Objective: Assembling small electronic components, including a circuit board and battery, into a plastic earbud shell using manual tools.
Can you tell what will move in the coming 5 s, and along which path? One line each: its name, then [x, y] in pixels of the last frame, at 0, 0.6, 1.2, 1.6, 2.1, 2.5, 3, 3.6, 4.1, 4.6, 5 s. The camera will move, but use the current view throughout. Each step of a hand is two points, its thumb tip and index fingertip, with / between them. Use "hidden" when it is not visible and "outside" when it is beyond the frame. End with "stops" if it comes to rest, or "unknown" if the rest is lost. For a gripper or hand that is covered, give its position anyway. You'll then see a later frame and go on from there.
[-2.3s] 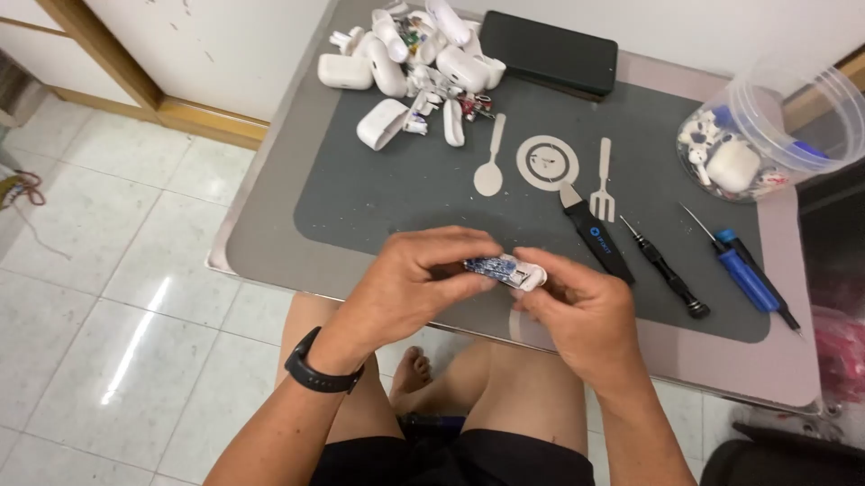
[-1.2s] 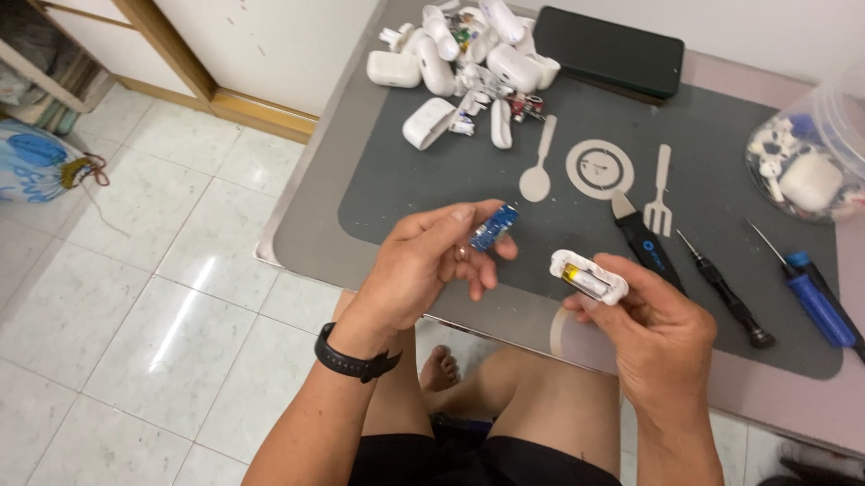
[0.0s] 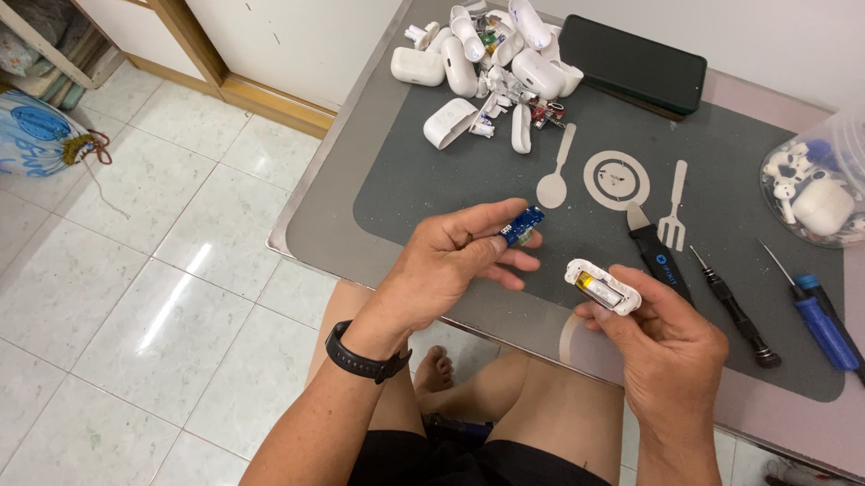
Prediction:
small blue circuit board: [520, 225] [528, 243] [510, 220] [508, 222] [515, 227] [513, 238] [517, 236] [519, 240] [512, 252] [498, 246] [486, 253]
left hand: [504, 239]/[527, 203] [510, 257]/[531, 217] [510, 240]/[520, 220] [509, 244]/[522, 224] [509, 247]/[529, 224] [494, 242]/[529, 231] [497, 243]/[532, 224] [499, 244]/[532, 229] [506, 240]/[507, 250] [506, 231]/[490, 239] [496, 232]/[462, 237]

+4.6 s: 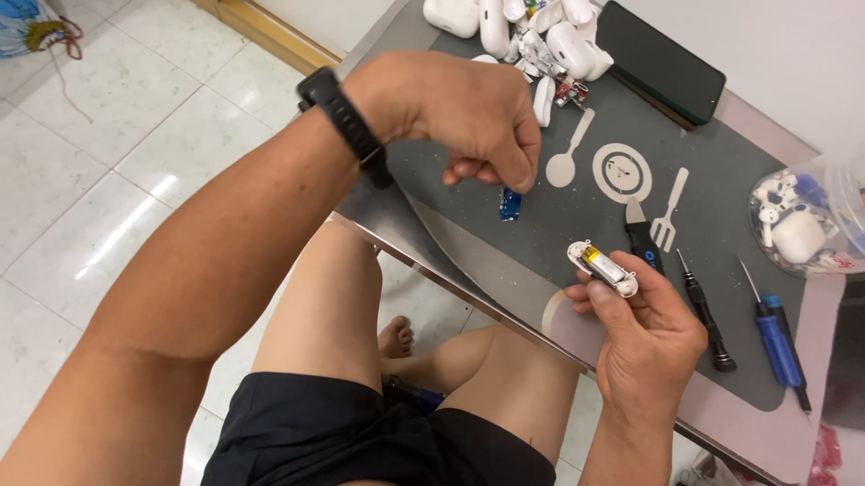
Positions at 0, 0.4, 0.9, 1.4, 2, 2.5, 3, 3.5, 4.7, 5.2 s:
small blue circuit board: [511, 203] [501, 203] [492, 205] [488, 205] [482, 213] [516, 226] [526, 221] [518, 206] [474, 211] [489, 215]
white earbud case insert with battery: [603, 269] [603, 269] [604, 269] [603, 269] [603, 268] [602, 269] [598, 267] [574, 257] [587, 263] [587, 263]
blue and silver marker pen: hidden hidden hidden hidden hidden hidden hidden hidden outside [837, 204]
left hand: [522, 189]/[505, 194] [514, 185]/[482, 181] [503, 191]/[477, 179] [500, 191]/[477, 180] [504, 206]/[477, 181] [510, 210]/[527, 211] [508, 217]/[529, 210] [502, 202]/[528, 197] [467, 216]/[461, 214] [482, 210]/[477, 219]
right hand: [593, 284]/[616, 254] [595, 283]/[616, 253] [596, 282]/[617, 251] [595, 283]/[616, 252] [597, 282]/[615, 254] [594, 283]/[612, 257] [588, 281]/[605, 255] [569, 276]/[578, 251] outside [856, 216]/[836, 191]

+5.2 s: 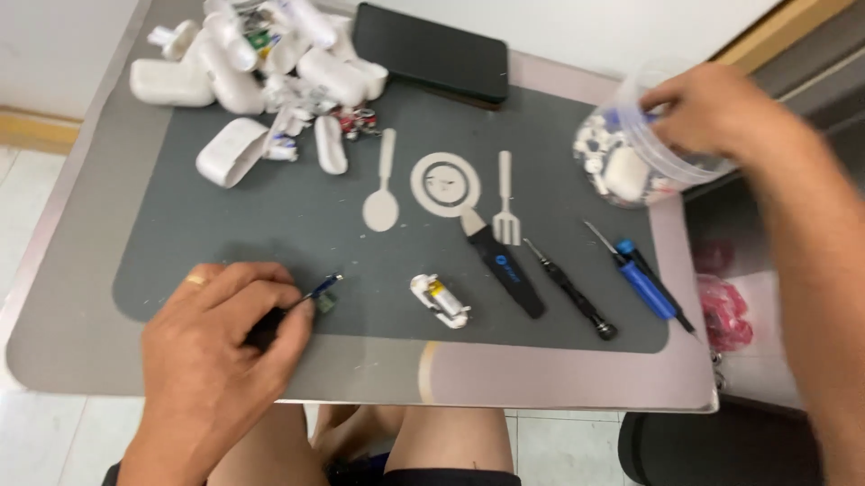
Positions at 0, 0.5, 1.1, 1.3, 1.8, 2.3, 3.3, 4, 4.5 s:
small blue circuit board: [319, 290] [326, 288] [326, 288] [326, 288] [326, 288] [314, 277] [339, 297] [340, 300] [345, 301]
blue and silver marker pen: [646, 121] [560, 449] outside outside [681, 476] [507, 375] [461, 338] [454, 327] [459, 353]
blue marker cap: hidden [480, 456] outside outside [197, 257] [185, 254] stops
left hand: [301, 296]/[299, 309] outside/[379, 473] outside outside [235, 248]/[198, 238] [303, 305]/[289, 284] [308, 307]/[312, 303] [306, 305]/[315, 305] [314, 307]/[325, 307]
right hand: [663, 128]/[643, 108] [555, 474]/[517, 430] outside outside [628, 436]/[647, 393] [446, 368]/[461, 344] [415, 330]/[426, 311] [413, 309]/[418, 301] [448, 340]/[445, 310]

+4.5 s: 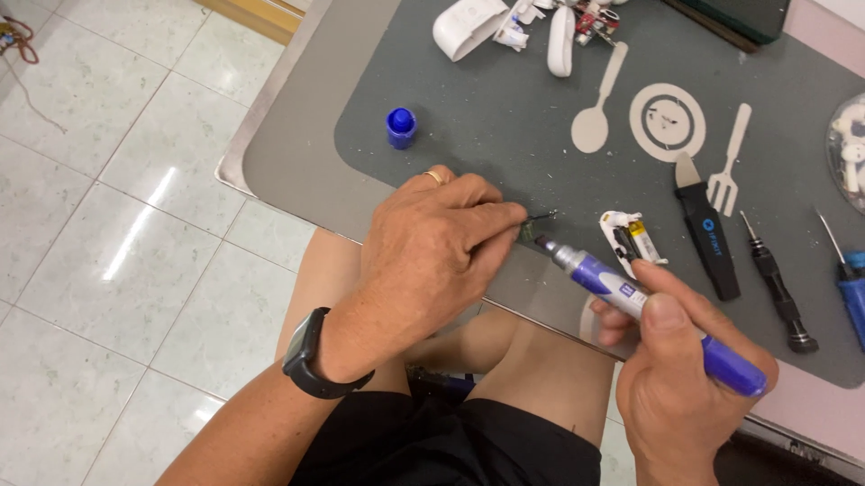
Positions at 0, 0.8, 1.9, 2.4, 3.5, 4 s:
blue and silver marker pen: [649, 315] [605, 316] [611, 317] [608, 321] [612, 320] [660, 299]
right hand: [649, 295]/[642, 264] [595, 292]/[606, 283] [601, 291]/[608, 280] [600, 297]/[606, 285] [606, 296]/[608, 283] [635, 302]/[652, 266]

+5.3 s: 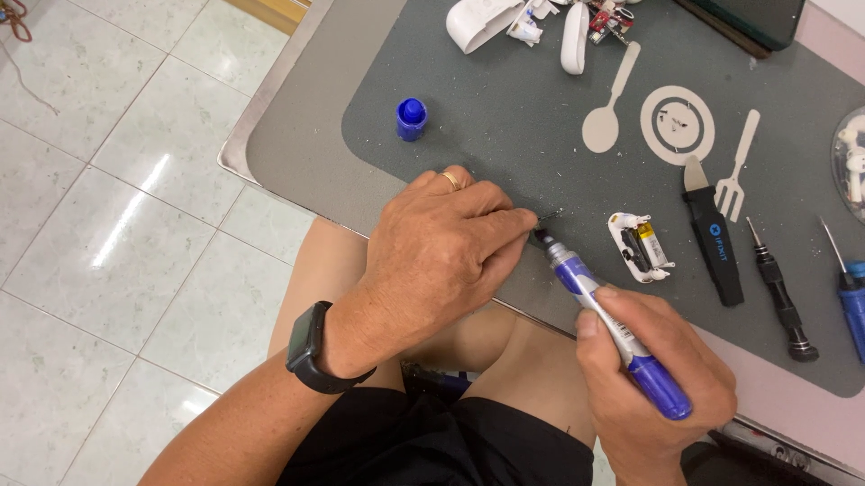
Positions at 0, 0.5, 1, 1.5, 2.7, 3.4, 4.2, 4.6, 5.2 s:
small blue circuit board: [545, 221] [546, 220] [546, 220] [546, 222] [545, 220] [546, 220] [518, 238] stops
blue and silver marker pen: [612, 323] [612, 323] [612, 323] [634, 325] [605, 324] [681, 326] [656, 323] [610, 336] [585, 337]
left hand: [523, 218]/[528, 224] [525, 218]/[533, 222] [524, 218]/[532, 221] [523, 219]/[532, 221] [527, 218]/[531, 222] [528, 216]/[531, 220] [495, 240]/[504, 238] stops
right hand: [594, 309]/[603, 300] [595, 307]/[602, 300] [590, 309]/[600, 298] [610, 309]/[620, 297] [588, 311]/[594, 301] [678, 331]/[685, 309] [641, 303]/[640, 301] [589, 309]/[608, 304] [565, 312]/[580, 312]

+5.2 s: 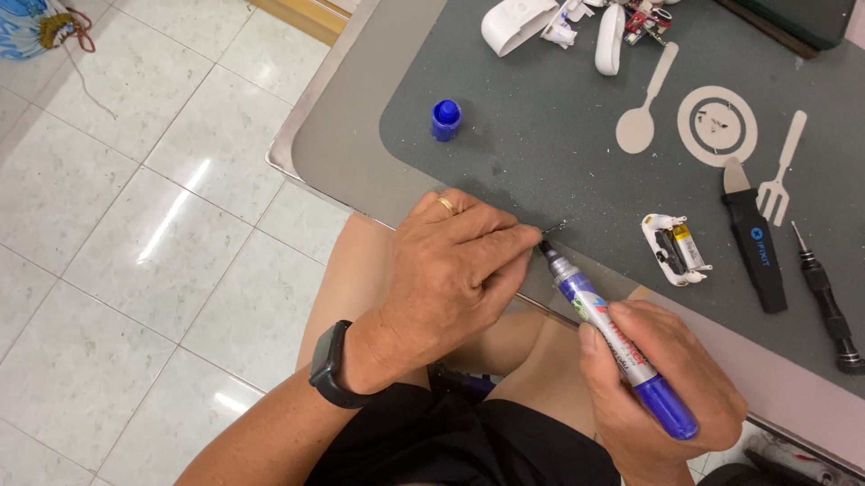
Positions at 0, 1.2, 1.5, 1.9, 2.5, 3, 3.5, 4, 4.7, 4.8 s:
blue and silver marker pen: [618, 339] [639, 337] [627, 333] [621, 332] [620, 331] [619, 330] [642, 339] [623, 331] stops
right hand: [597, 313]/[613, 314] [621, 314]/[643, 309] [605, 307]/[626, 307] [598, 309]/[619, 308] [598, 308]/[618, 306] [600, 307]/[616, 308] [622, 316]/[642, 311] [600, 310]/[620, 309] stops

